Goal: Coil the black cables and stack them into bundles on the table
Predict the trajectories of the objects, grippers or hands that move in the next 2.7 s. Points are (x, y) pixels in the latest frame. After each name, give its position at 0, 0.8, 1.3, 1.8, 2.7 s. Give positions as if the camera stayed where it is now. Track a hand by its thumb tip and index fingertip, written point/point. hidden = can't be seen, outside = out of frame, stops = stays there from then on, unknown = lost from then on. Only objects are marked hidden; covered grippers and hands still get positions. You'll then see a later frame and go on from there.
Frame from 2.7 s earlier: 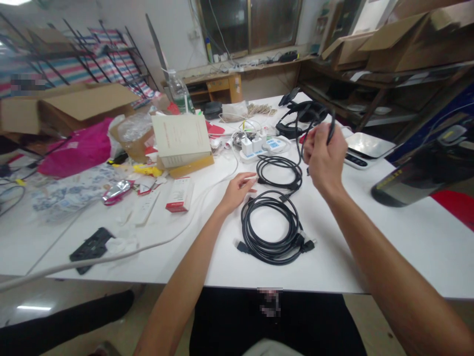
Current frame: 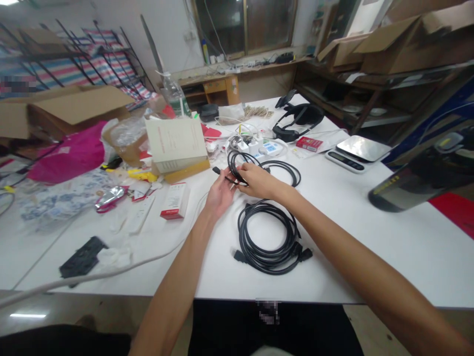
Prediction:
large coil of black cables: (269, 237) (268, 241) (269, 236) (264, 219) (254, 208)
thin black cable: (244, 168) (306, 160) (328, 167) (300, 182) (256, 205)
left hand: (223, 168)/(234, 166) (268, 205)/(275, 199) (266, 213)/(272, 196) (255, 199)/(264, 189) (232, 173)/(241, 174)
right hand: (238, 185)/(237, 177) (314, 151)/(312, 159) (347, 139)/(337, 157) unknown

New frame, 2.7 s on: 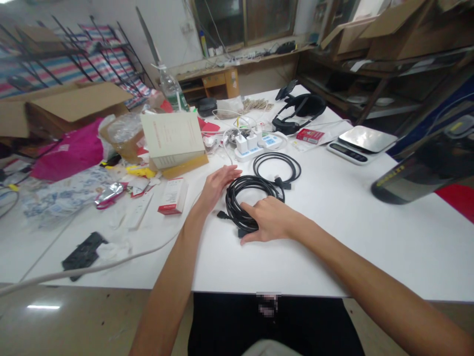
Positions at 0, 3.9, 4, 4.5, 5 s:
large coil of black cables: (252, 202) (270, 205) (270, 205) (271, 212) (279, 227)
thin black cable: (277, 169) (299, 148) (302, 145) (308, 135) (288, 149)
left hand: (228, 166)/(239, 167) (322, 256)/(324, 252) (271, 204)/(273, 195) (255, 205)/(259, 185) (282, 178)/(281, 171)
right hand: (241, 244)/(247, 213) (289, 155)/(292, 157) (292, 152)/(293, 156) (300, 149)/(295, 153) (278, 163)/(280, 163)

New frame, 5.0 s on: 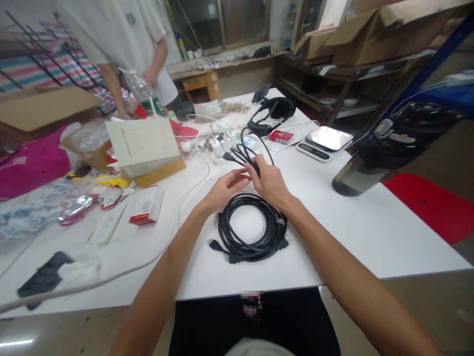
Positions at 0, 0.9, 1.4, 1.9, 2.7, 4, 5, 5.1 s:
large coil of black cables: (250, 227) (250, 227) (250, 227) (250, 227) (250, 227) (250, 227) (233, 199) (235, 199)
thin black cable: (253, 153) (245, 162) (250, 149) (254, 149) (237, 171) (236, 100) (229, 191) (229, 191)
left hand: (249, 181)/(251, 174) (218, 171)/(222, 170) (219, 171)/(224, 169) (219, 171)/(223, 167) (219, 169)/(223, 167) (243, 210)/(252, 195) (221, 174)/(224, 173) (219, 173)/(221, 169)
right hand: (245, 166)/(249, 167) (259, 120)/(255, 134) outside/(306, 23) outside/(288, 13) (224, 184)/(230, 181) (233, 94)/(237, 109) (223, 236)/(236, 214) (223, 237)/(235, 213)

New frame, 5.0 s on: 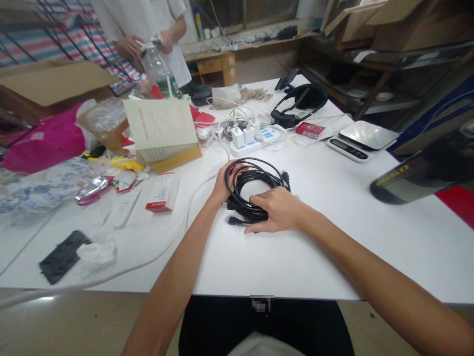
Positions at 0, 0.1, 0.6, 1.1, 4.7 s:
large coil of black cables: (257, 195) (258, 195) (257, 194) (258, 194) (287, 222)
thin black cable: (253, 186) (253, 185) (253, 184) (258, 187) (290, 215)
left hand: (246, 167)/(248, 165) (244, 165)/(245, 161) (223, 150)/(240, 161) (252, 182)/(251, 163) (264, 206)/(282, 185)

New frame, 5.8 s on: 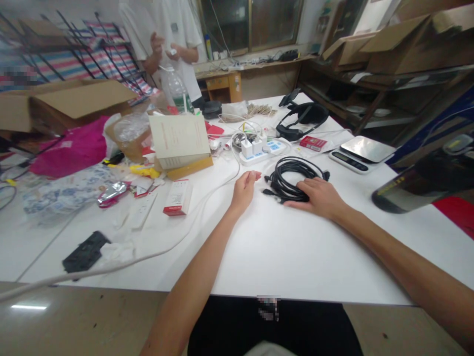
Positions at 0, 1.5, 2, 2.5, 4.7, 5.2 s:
thin black cable: (296, 177) (345, 78) (266, 107) (280, 111) (257, 185) (254, 183)
right hand: (285, 205)/(300, 195) (375, 75)/(340, 112) (291, 83)/(289, 116) (301, 74)/(294, 105) (249, 207)/(249, 205) (252, 207)/(247, 202)

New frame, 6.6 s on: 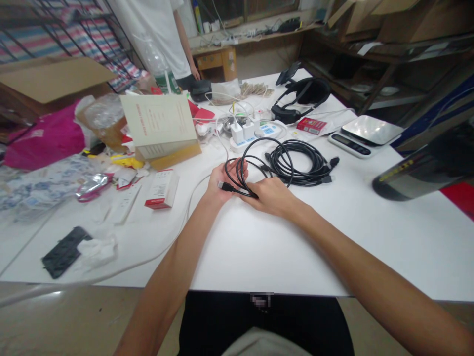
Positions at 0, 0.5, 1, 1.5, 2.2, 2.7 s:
thin black cable: (253, 170) (253, 170) (252, 175) (248, 179) (243, 193) (241, 192)
left hand: (232, 162)/(239, 159) (233, 150)/(238, 158) (244, 167)/(252, 159) (237, 180)/(240, 158) (241, 173)/(236, 167) (238, 171)/(234, 171)
right hand: (239, 196)/(249, 191) (238, 195)/(250, 193) (236, 201)/(249, 198) (236, 208)/(245, 193) (232, 228)/(246, 212) (231, 222)/(246, 212)

